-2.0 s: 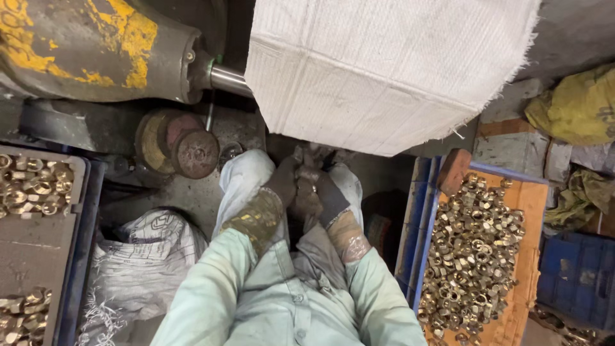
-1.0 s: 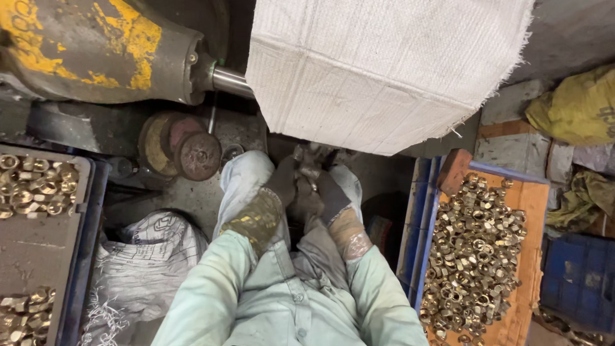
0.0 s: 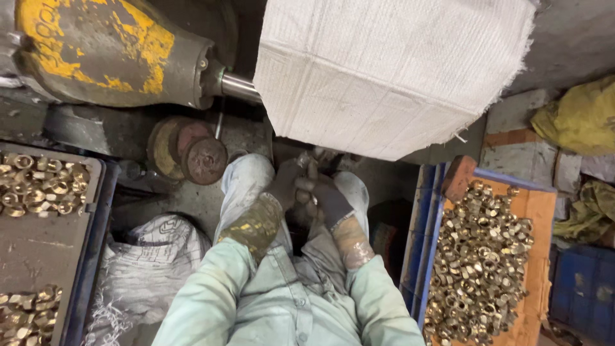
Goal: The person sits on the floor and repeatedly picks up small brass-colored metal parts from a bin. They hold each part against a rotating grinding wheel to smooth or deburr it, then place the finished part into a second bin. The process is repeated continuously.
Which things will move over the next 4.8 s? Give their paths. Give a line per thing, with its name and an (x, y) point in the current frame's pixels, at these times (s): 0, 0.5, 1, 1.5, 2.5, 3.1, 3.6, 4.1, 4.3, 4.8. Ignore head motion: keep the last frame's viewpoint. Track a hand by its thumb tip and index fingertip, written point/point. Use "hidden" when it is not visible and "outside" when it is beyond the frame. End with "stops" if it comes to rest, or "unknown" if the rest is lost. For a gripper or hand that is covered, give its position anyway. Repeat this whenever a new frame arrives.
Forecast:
left hand: (305, 154)/(314, 165) (308, 157)/(317, 169) (307, 151)/(311, 167) (305, 152)/(314, 160) (306, 152)/(311, 171) (300, 152)/(311, 168) (301, 149)/(311, 162) (308, 156)/(312, 169) (306, 155)/(315, 164) (304, 155)/(303, 175)
right hand: (303, 176)/(301, 173) (309, 172)/(313, 175) (301, 183)/(301, 173) (306, 173)/(304, 166) (311, 170)/(312, 172) (306, 170)/(305, 164) (302, 173)/(300, 174) (320, 170)/(317, 175) (321, 164)/(316, 164) (312, 170)/(307, 171)

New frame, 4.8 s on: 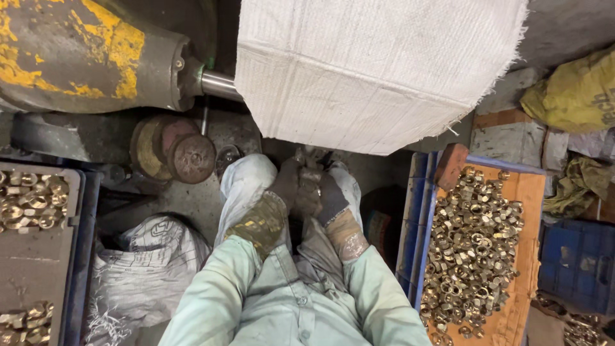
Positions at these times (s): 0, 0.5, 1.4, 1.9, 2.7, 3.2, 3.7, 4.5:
metal holding rod: (314, 175) (316, 178) (315, 177) (317, 209) (304, 249) (316, 186) (319, 176) (303, 254)
brass hex nut: hidden hidden hidden (310, 178) (293, 223) (308, 163) (302, 188) (290, 234)
left hand: (301, 158)/(301, 178) (300, 159)/(310, 171) (301, 157)/(309, 169) (294, 171)/(309, 174) (287, 222)/(303, 207) (302, 158)/(311, 165) (303, 160)/(310, 168) (265, 252)/(282, 207)
right hand: (310, 172)/(304, 174) (307, 177)/(308, 175) (307, 172)/(314, 180) (311, 221)/(296, 201) (296, 267)/(279, 253) (317, 180)/(305, 175) (319, 161)/(306, 165) (302, 274)/(306, 273)

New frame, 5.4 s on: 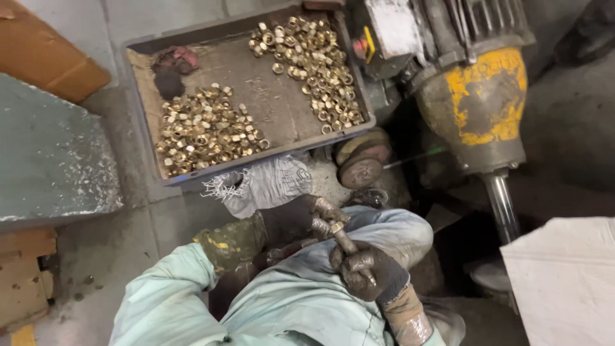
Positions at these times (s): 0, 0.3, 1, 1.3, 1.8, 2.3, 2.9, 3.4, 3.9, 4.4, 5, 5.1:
metal holding rod: (350, 250) (340, 238) (350, 230) (361, 238) (374, 253) (421, 313) (427, 323) (418, 328) (406, 298) (425, 302) (406, 322) (407, 321)
brass hex nut: (336, 227) (325, 216) hidden hidden hidden hidden hidden hidden hidden hidden hidden hidden
handful of brass nuts: hidden hidden hidden hidden (304, 175) (405, 242) (419, 285) hidden hidden hidden (405, 300) (407, 298)
left hand: (332, 230)/(345, 221) (325, 229)/(341, 211) (217, 124)/(210, 116) (193, 108)/(189, 103) (301, 152)/(325, 153) (419, 230)/(435, 234) (440, 281)/(465, 277) (412, 309)/(449, 301) (431, 278)/(431, 278) (438, 289)/(452, 288) (428, 308)/(428, 317) (431, 306)/(431, 314)
right hand: (352, 260)/(339, 261) (339, 247)/(326, 242) (347, 243)/(340, 240) (360, 251)/(349, 246) (369, 271)/(359, 259) (405, 333)/(400, 309) outside/(407, 321) (409, 337)/(420, 335) (397, 303)/(404, 297) (409, 300)/(413, 292) outside outside

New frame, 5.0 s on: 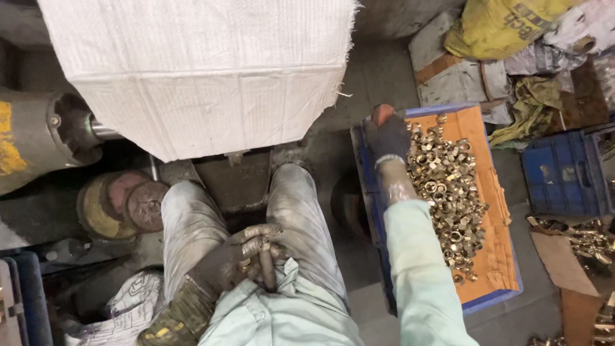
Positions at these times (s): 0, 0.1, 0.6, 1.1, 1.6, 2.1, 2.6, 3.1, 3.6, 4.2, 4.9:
red-brown polishing compound bar: (381, 117) (379, 115) (313, 188) (247, 194) (286, 190) (388, 123) (365, 132) stops
metal holding rod: (267, 266) (266, 265) (261, 240) (248, 228) (257, 230) (260, 237) (250, 236) (256, 245) (249, 195) (249, 183) (250, 181)
brass hex nut: (264, 246) (262, 243) (252, 219) (233, 210) (245, 210) (249, 218) (236, 212) (242, 218) (238, 173) hidden hidden
handful of brass nuts: (245, 262) (244, 260) (239, 237) (224, 228) (233, 228) (235, 236) (209, 242) (211, 232) hidden hidden hidden
left hand: (257, 242)/(274, 233) (256, 238)/(272, 230) (247, 212)/(259, 195) (225, 203)/(236, 187) (247, 230)/(248, 191) (249, 215)/(260, 189) (221, 232)/(224, 195) (200, 206)/(222, 190) (225, 174)/(241, 174) (235, 169)/(253, 180) (236, 165)/(247, 173)
right hand: (366, 120)/(392, 118) (365, 117)/(388, 114) (316, 187)/(307, 162) (241, 193)/(235, 191) (280, 189)/(286, 170) (371, 121)/(402, 118) (256, 257)/(246, 237) (265, 263)/(249, 246) (238, 200)/(239, 204) (239, 187)/(231, 175) (229, 183)/(233, 189)

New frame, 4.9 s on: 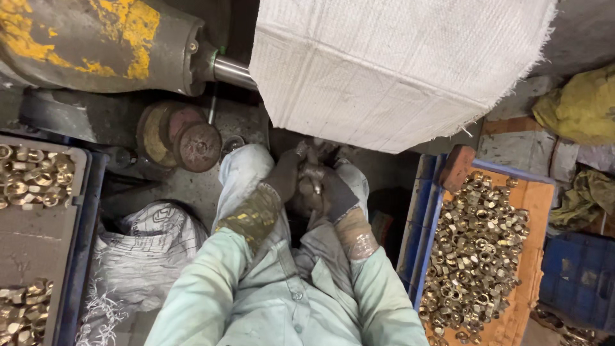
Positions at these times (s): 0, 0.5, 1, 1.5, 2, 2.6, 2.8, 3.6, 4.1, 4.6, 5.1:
right hand: (301, 167)/(302, 173) (302, 164)/(303, 165) (310, 165)/(303, 160) (308, 169)/(311, 173) (306, 175)/(305, 170) (311, 167)/(310, 164) (309, 174)/(307, 164) (313, 172)/(305, 164) (319, 170)/(318, 174) (319, 166)/(311, 166) (321, 159)/(320, 174)

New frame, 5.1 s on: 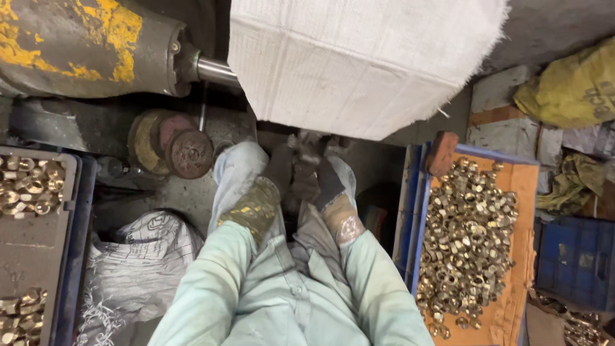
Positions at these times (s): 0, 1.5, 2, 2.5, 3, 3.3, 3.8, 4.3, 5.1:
metal holding rod: (309, 159) (315, 165) (312, 162) (303, 243) (305, 253) (305, 251) (309, 226) (317, 172) (311, 203)
brass hex nut: hidden hidden hidden (301, 215) (303, 224) (304, 222) (306, 203) (306, 192) (305, 174)
left hand: (299, 138)/(299, 160) (301, 141)/(309, 152) (297, 144)/(302, 157) (294, 210)/(311, 208) (295, 218)/(311, 212) (295, 216)/(312, 211) (293, 200)/(307, 194) (300, 146)/(307, 158) (302, 174)/(310, 185)
right hand: (313, 156)/(313, 170) (324, 157)/(318, 160) (312, 155)/(310, 159) (292, 262)/(285, 247) (294, 277)/(279, 256) (294, 273)/(277, 259) (295, 245)/(293, 225) (313, 167)/(307, 158) (311, 209)/(295, 198)

